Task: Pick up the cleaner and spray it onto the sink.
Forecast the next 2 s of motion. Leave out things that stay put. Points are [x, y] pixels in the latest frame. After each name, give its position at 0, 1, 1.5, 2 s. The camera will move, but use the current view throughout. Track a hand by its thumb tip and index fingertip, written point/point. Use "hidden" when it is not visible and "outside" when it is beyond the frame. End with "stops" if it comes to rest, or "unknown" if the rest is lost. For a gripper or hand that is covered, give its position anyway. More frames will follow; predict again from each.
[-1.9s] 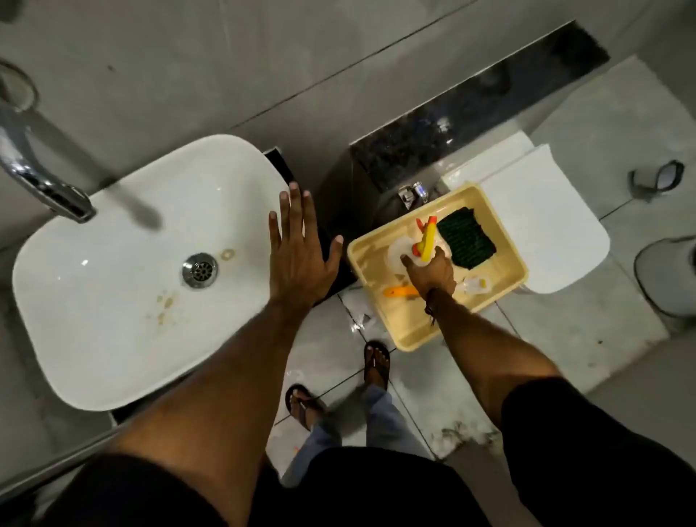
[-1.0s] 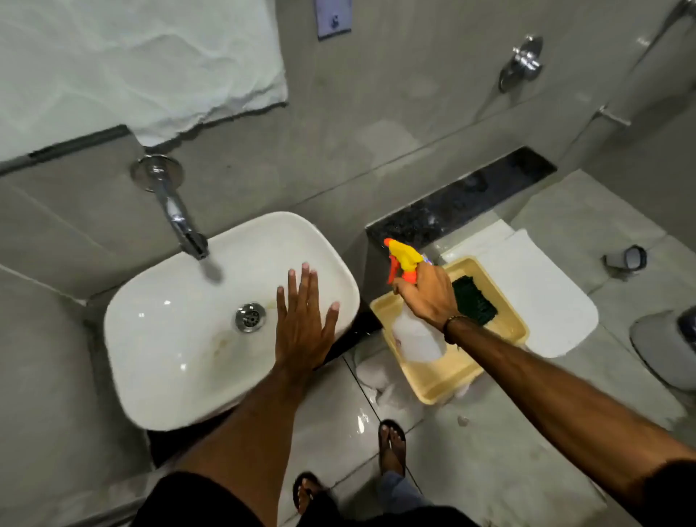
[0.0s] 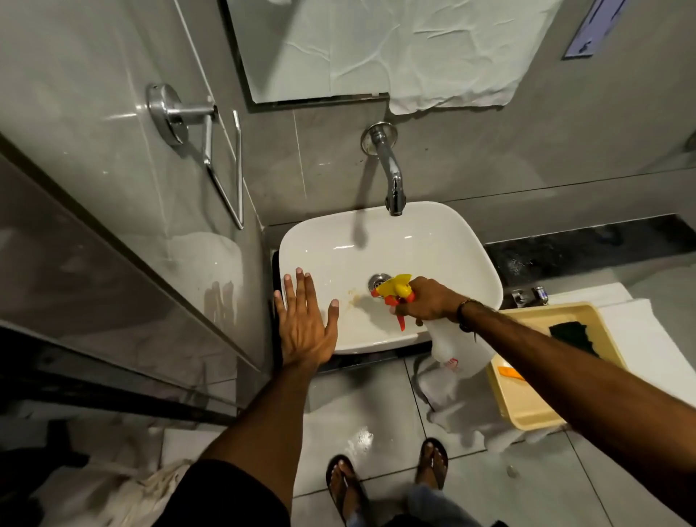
spray bottle with yellow and red trigger: [437, 323] [494, 306] [496, 307] [525, 316]
left hand: [333, 301]/[305, 275] [335, 302]/[305, 277] [336, 301]/[306, 275] [380, 302]/[355, 272]
right hand: [393, 311]/[398, 309] [448, 286]/[475, 288] [453, 284]/[479, 287] [498, 264]/[499, 274]

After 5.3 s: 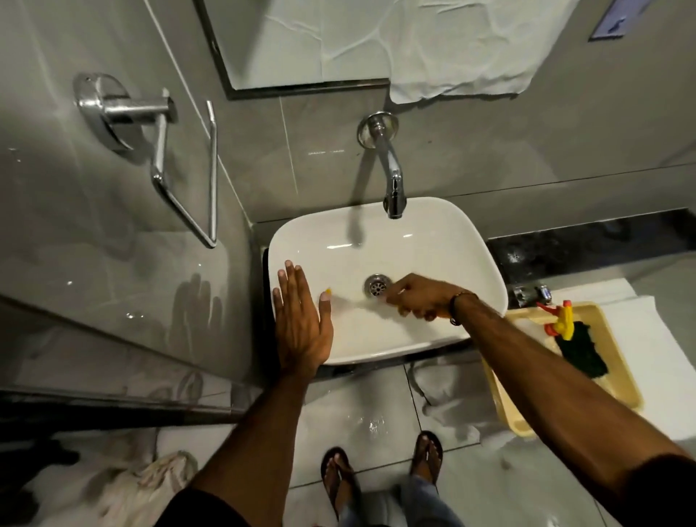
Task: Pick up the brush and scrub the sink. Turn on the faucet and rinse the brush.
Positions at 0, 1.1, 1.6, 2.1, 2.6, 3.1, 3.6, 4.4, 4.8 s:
white scrub brush with orange handle: [385, 297] [415, 299] [448, 292] [431, 294] [428, 304] [484, 255] [437, 297] [450, 282] [448, 288]
left hand: [321, 294]/[294, 270] [320, 300]/[293, 276] [321, 296]/[292, 273] [326, 295]/[297, 270] [347, 295]/[317, 272] [330, 293]/[303, 268] [349, 275]/[316, 248] [412, 200]/[396, 198] [407, 204]/[395, 209]
right hand: [388, 298]/[383, 303] [422, 302]/[418, 300] [451, 293]/[449, 292] [435, 296]/[430, 293] [434, 309]/[428, 309] [490, 261]/[495, 258] [444, 289]/[444, 303] [454, 283]/[448, 294] [454, 287]/[447, 300]

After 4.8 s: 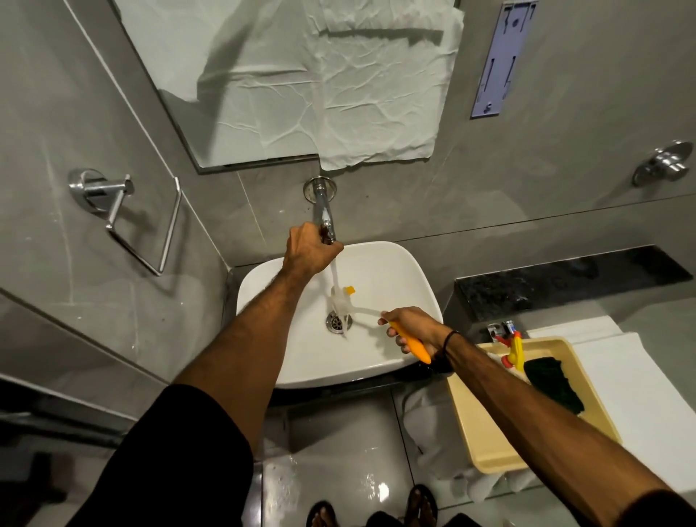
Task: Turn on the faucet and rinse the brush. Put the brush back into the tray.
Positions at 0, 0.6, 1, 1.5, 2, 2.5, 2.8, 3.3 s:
white scrub brush with orange handle: [382, 316] [378, 325] [380, 328] [375, 328] [384, 329] [387, 325] [400, 324] [490, 332]
chrome faucet handle: [325, 235] [324, 236] [323, 236] [325, 237] [326, 239] [328, 237] [330, 238] [335, 246]
left hand: [337, 246]/[329, 250] [333, 247]/[329, 243] [333, 244]/[327, 241] [334, 244]/[329, 236] [334, 244]/[329, 243] [339, 241]/[321, 243] [338, 240]/[322, 245] [426, 313]/[414, 281]
right hand: [386, 315]/[382, 327] [383, 324]/[381, 337] [380, 328]/[382, 335] [381, 341]/[380, 322] [387, 342]/[387, 324] [387, 332]/[390, 325] [398, 325]/[403, 328] [496, 340]/[486, 344]

